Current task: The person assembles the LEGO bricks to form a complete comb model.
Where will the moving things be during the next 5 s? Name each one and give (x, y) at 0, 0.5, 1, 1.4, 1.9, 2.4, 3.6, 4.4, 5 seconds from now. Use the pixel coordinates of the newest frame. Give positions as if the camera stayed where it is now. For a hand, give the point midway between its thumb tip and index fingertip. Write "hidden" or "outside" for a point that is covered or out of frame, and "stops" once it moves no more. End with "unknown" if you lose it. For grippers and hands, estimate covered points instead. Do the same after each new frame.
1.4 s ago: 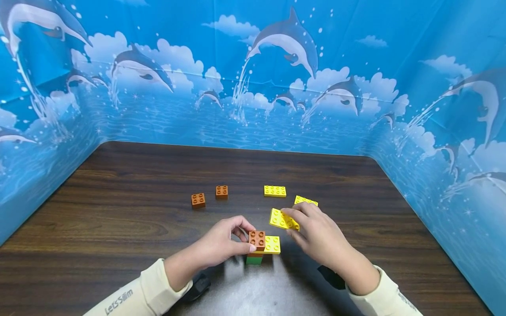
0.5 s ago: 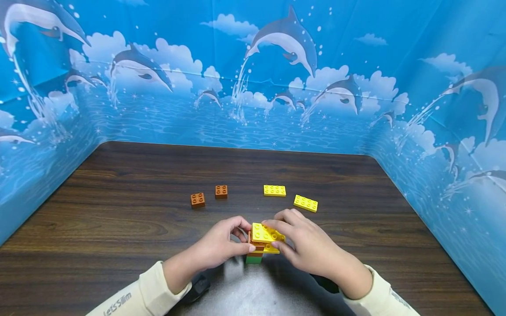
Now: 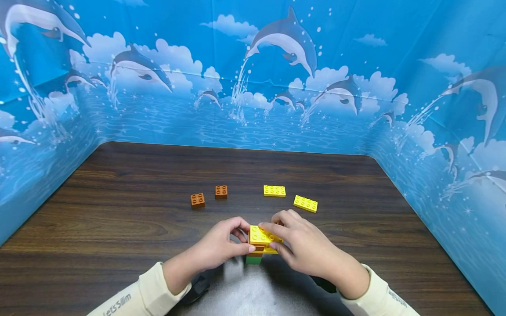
left hand: (248, 241) (248, 240) (248, 240) (249, 234) (248, 235) (248, 236) (207, 197) (185, 191) (190, 198)

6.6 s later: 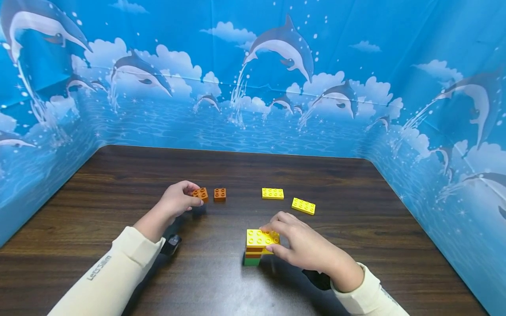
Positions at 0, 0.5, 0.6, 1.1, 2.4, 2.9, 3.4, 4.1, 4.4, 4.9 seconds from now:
brown 2x2 brick: (200, 195) (217, 201) (222, 203) (233, 211) (254, 233) stops
left hand: (195, 198) (212, 203) (217, 206) (228, 214) (250, 235) stops

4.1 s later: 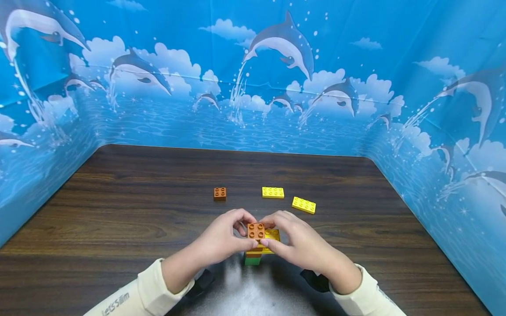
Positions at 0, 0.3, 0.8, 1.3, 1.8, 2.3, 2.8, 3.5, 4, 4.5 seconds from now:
right hand: (253, 234) (254, 234) (254, 235) (254, 235) (265, 219) (282, 197) (293, 189) (297, 200) (298, 206) (299, 207)

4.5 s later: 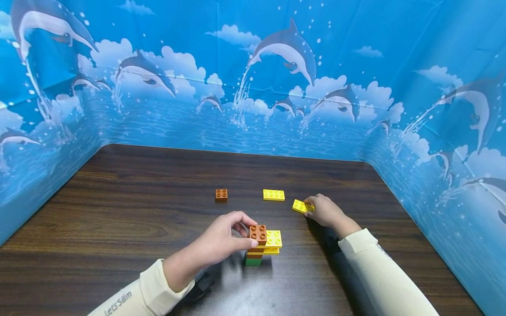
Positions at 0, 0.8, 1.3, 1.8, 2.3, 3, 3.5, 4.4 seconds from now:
yellow flat 2x4 brick: (304, 207) (297, 201) (288, 202) (281, 207) (276, 213) (272, 223) (268, 228) (267, 230)
right hand: (299, 209) (292, 204) (284, 205) (277, 211) (272, 218) (267, 227) (263, 231) (263, 233)

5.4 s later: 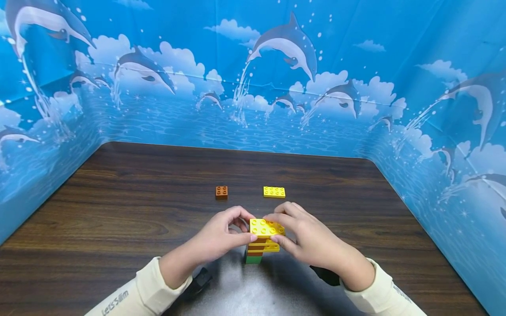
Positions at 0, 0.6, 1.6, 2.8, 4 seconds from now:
left hand: (250, 229) (250, 230) (243, 223) (211, 183) (216, 190)

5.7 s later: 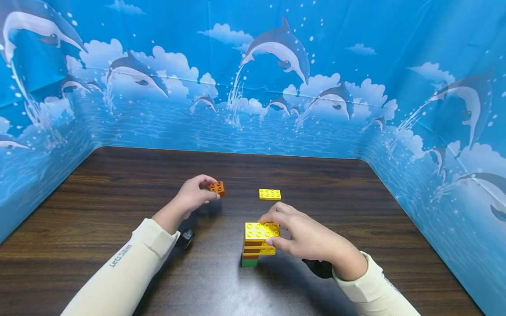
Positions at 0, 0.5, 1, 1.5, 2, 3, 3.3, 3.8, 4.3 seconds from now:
brown 2x2 brick: (217, 189) (221, 189) (233, 198) (246, 212) (250, 220) (253, 226) stops
left hand: (212, 190) (216, 190) (227, 199) (241, 214) (246, 223) (249, 230) stops

